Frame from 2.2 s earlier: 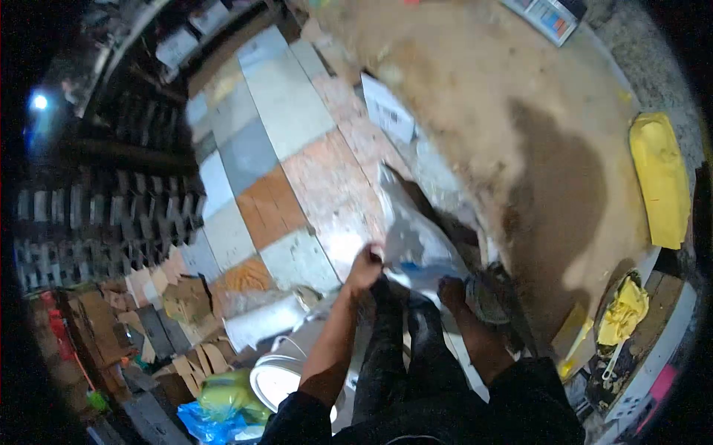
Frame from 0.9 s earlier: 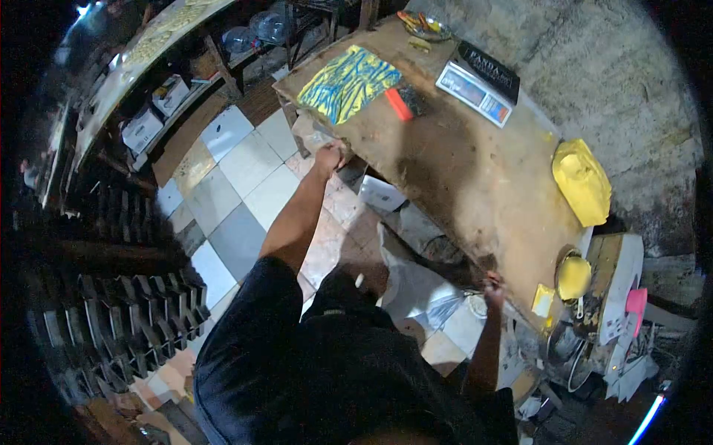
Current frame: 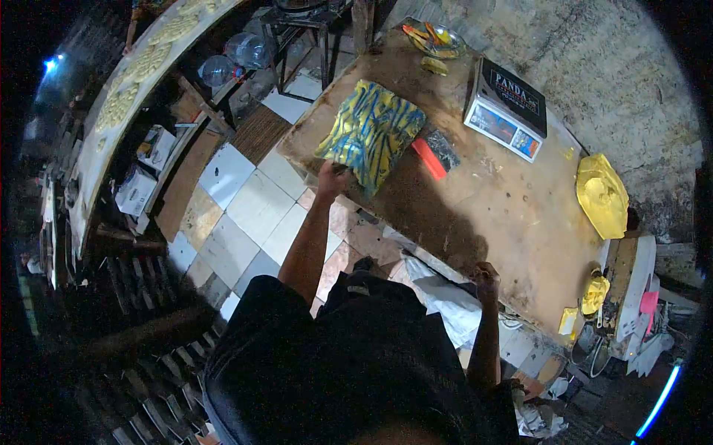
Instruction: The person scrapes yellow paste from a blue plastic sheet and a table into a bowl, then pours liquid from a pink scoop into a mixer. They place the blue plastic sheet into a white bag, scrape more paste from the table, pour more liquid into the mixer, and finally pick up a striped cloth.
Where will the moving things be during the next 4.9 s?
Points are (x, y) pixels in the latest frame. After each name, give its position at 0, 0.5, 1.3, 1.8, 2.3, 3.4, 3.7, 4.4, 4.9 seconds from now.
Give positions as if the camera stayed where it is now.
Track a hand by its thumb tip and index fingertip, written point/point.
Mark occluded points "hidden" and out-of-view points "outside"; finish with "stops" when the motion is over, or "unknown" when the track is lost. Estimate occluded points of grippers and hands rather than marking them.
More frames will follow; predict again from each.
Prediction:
blue plastic sheet: (371, 133) (372, 133) (384, 130) (390, 91) (593, 171) (504, 224) (545, 228) (615, 194) (515, 226)
white scraper with yellow paste: (568, 322) (568, 322) (568, 322) (568, 322) (555, 321) (578, 320) (567, 293) (604, 203) (535, 284)
left hand: (345, 167)/(346, 166) (355, 164)/(355, 158) (347, 147)/(351, 148) (350, 75)/(355, 68) (588, 158)/(576, 139) (481, 253)/(476, 251) (532, 238)/(534, 239) (618, 190)/(616, 194) (483, 261)/(480, 255)
right hand: (476, 268)/(477, 264) (477, 252)/(478, 247) (498, 283)/(500, 275) (549, 300)/(548, 298) (564, 332)/(559, 334) (584, 329)/(587, 323) (580, 300)/(576, 290) (617, 219)/(618, 207) (553, 290)/(549, 281)

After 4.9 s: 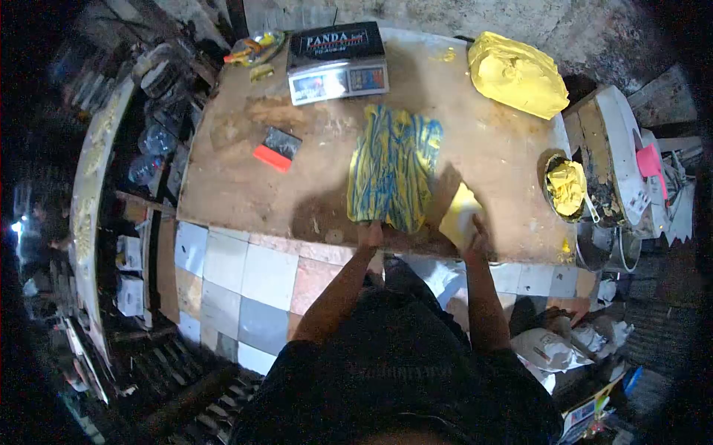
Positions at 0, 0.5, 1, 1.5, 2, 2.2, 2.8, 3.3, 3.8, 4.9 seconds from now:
blue plastic sheet: (393, 167) (390, 168) (393, 159) (394, 175) (391, 166) (392, 171) (391, 164) (394, 192) stops
white scraper with yellow paste: (461, 216) (440, 157) (388, 186) (430, 107) (412, 186) (435, 138) (413, 154) (389, 174) (384, 155) (390, 101)
left hand: (383, 219)/(379, 215) (377, 200)/(380, 197) (389, 205)/(388, 198) (390, 230)/(387, 231) (388, 221)/(384, 216) (387, 225)/(385, 221) (386, 217)/(386, 215) (390, 248)/(390, 247) (387, 258)/(386, 256) (376, 258)/(376, 258)
right hand: (478, 213)/(472, 204) (447, 162)/(445, 149) (389, 187)/(391, 186) (420, 109)/(425, 110) (404, 186)/(404, 187) (423, 141)/(426, 141) (411, 136)/(408, 132) (404, 194)/(403, 183) (376, 163)/(378, 159) (404, 108)/(404, 105)

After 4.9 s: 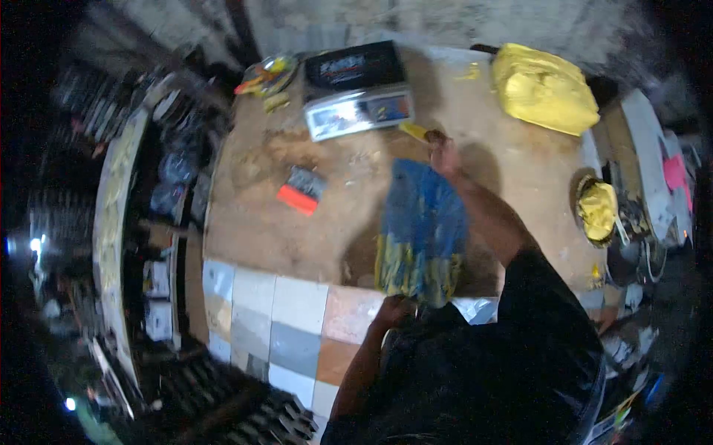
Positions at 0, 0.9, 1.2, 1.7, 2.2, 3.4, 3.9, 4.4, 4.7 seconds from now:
blue plastic sheet: (421, 231) (439, 215) (439, 223) (431, 227) (451, 230) (403, 228) stops
white scraper with yellow paste: (417, 132) (551, 177) (583, 110) (556, 188) (569, 254) (429, 221) (422, 193) (434, 187) (448, 201)
left hand: (409, 301)/(409, 300) (403, 193)/(400, 175) (448, 181)/(447, 160) (437, 173)/(436, 164) (458, 179)/(452, 174) (385, 270)/(385, 271) (384, 276)/(379, 286) stops
right hand: (432, 141)/(432, 138) (555, 182)/(554, 182) (589, 122)/(589, 123) (564, 198)/(560, 195) (574, 266)/(573, 258) (442, 239)/(448, 235) (419, 201)/(421, 196) (439, 203)/(441, 200) (442, 209)/(445, 205)

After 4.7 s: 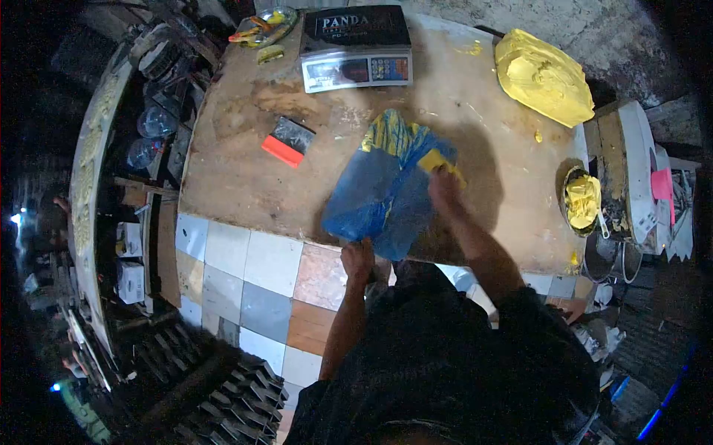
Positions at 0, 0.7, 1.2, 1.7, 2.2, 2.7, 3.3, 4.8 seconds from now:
blue plastic sheet: (389, 185) (390, 187) (388, 189) (381, 193) (361, 196) (369, 184) (377, 182) (355, 151)
white scraper with yellow paste: (439, 166) (392, 154) (378, 143) (426, 111) (530, 146) (526, 119) (607, 67) (545, 49)
left hand: (368, 237)/(361, 244) (367, 245)/(364, 245) (366, 245)/(362, 245) (364, 247)/(360, 250) (342, 222)/(343, 225) (366, 154)/(377, 153) (407, 154)/(389, 151) (370, 160)/(361, 148)
right hand: (433, 172)/(436, 170) (383, 162)/(386, 154) (379, 153)/(381, 146) (410, 106)/(412, 105) (531, 151)/(533, 144) (530, 128)/(528, 117) (603, 76)/(604, 79) (525, 154)/(524, 139)

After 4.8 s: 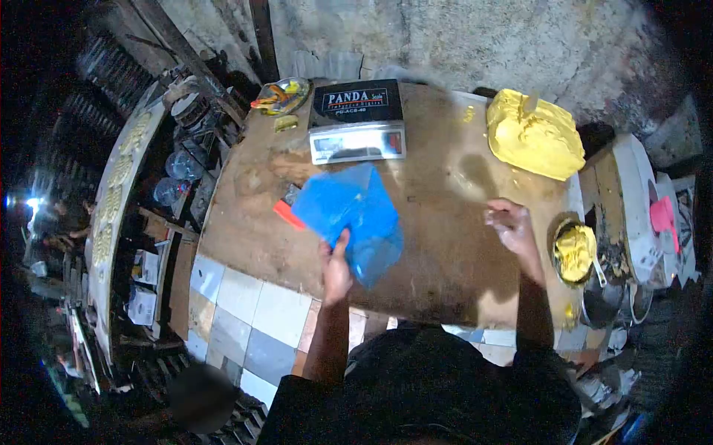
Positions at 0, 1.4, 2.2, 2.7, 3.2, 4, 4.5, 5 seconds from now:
white plastic bag: hidden (428, 330) (425, 345) (447, 345) stops
blue plastic sheet: (353, 219) (447, 377) (428, 333) (440, 354) stops
left hand: (346, 231)/(342, 221) (434, 367)/(438, 360) (425, 337)/(428, 317) (430, 341)/(431, 323) (514, 352)/(513, 346) (552, 349)/(549, 351) (572, 364)/(569, 362) (580, 396)/(576, 397)
right hand: (490, 219)/(490, 205) (448, 389)/(451, 388) (442, 345)/(449, 342) (498, 423)/(505, 420) outside/(576, 433) (624, 379)/(624, 372) (649, 331)/(655, 319) (637, 331)/(642, 317)

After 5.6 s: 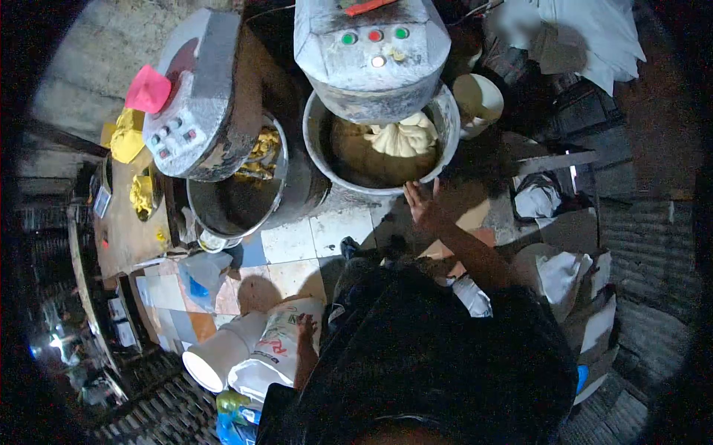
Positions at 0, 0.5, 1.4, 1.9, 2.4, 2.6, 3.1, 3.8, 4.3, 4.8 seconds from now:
pink plastic scoop: (148, 90) (148, 90) (148, 90) (148, 90) (148, 90) (148, 90) (146, 91) (184, 96) (316, 174) (346, 169)
left hand: (306, 309)/(302, 307) (297, 313)/(291, 309) (300, 300)/(299, 297) (297, 286)/(291, 287) (293, 311)/(298, 309) (282, 306)/(288, 305) (278, 304)/(284, 302) (305, 304)/(303, 303) (322, 297)/(317, 295) (327, 289)/(314, 282)
right hand: (409, 205)/(416, 181) (419, 184)/(427, 170) (460, 272)/(466, 260) (450, 190)/(452, 189) (262, 87)/(267, 80) (151, 72)/(154, 70) (132, 88)/(140, 96) (179, 90)/(205, 97) (349, 165)/(353, 168) (383, 169)/(375, 157)

